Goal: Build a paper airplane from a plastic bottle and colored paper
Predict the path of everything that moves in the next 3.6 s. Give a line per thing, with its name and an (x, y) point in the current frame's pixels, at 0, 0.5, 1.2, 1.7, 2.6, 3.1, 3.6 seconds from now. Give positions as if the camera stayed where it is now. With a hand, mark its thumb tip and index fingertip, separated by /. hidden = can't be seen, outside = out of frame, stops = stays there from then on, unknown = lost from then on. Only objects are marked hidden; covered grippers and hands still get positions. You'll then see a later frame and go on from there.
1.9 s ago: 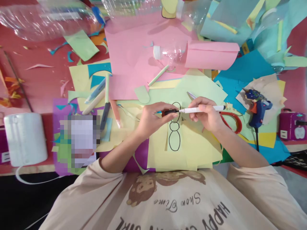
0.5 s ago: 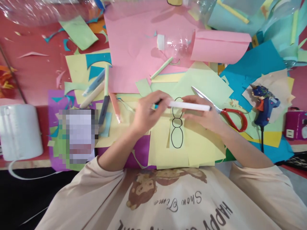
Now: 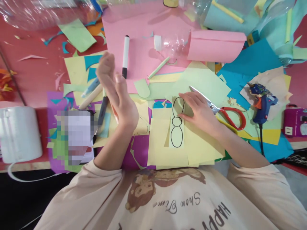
green paper strip with propeller drawing: (177, 121) (177, 121) (163, 98) (163, 108) (145, 103) (147, 108) (143, 110)
scissors with red and yellow handles: (218, 111) (218, 111) (218, 111) (218, 111) (217, 112) (248, 106) (207, 135)
left hand: (122, 76)/(116, 58) (179, 112)/(167, 117) (155, 87)/(150, 98) (182, 115)/(177, 127) (168, 103)/(170, 119) (171, 109)/(169, 123) (171, 109)/(172, 121)
right hand: (180, 112)/(176, 97) (196, 98)/(199, 87) (180, 122)/(186, 125) (191, 108)/(195, 115) (219, 123)/(223, 104) (238, 123)/(239, 105) (225, 147)/(197, 134)

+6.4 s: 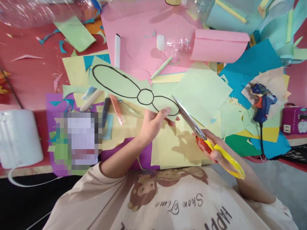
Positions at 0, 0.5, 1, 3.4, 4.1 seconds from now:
green paper strip with propeller drawing: (145, 97) (147, 94) (154, 96) (165, 98) (168, 100)
left hand: (171, 109)/(175, 116) (170, 109)/(175, 118) (173, 113)/(176, 123) (174, 111)/(171, 117) (177, 114)/(171, 119)
right hand: (212, 154)/(192, 135) (211, 155)/(192, 137) (216, 153)/(195, 141) unknown

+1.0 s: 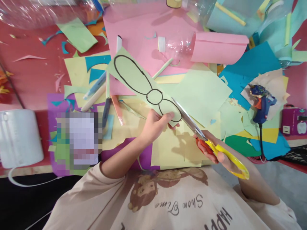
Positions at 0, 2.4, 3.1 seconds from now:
green paper strip with propeller drawing: (154, 96) (166, 99) (169, 101)
left hand: (174, 114)/(176, 123) (175, 111)/(171, 118) (177, 115)/(172, 120)

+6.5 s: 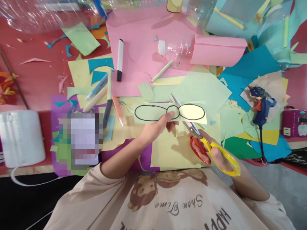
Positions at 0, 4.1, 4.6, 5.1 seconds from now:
left hand: (178, 112)/(174, 127) (171, 110)/(172, 120) (173, 112)/(174, 122) (178, 115)/(179, 125)
right hand: (212, 149)/(188, 138) (220, 157)/(196, 143) unknown

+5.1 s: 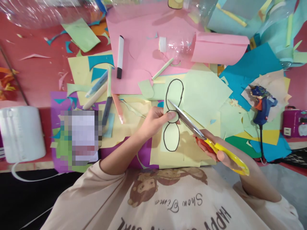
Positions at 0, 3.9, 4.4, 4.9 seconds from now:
green paper strip with propeller drawing: (173, 116) (182, 116) stops
scissors with red and yellow handles: (201, 135) hidden hidden (210, 146)
left hand: (177, 113)/(179, 123) (179, 117)/(180, 127) (179, 117)/(178, 127) (174, 108)/(176, 115)

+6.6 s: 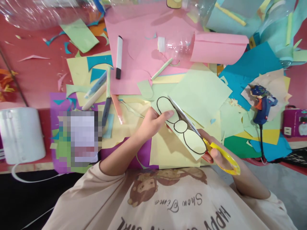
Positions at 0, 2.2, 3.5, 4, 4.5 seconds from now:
green paper strip with propeller drawing: (180, 127) hidden hidden (168, 128) (167, 132)
right hand: (212, 153)/(198, 149) (216, 149)/(186, 138) (213, 150)/(190, 137) unknown

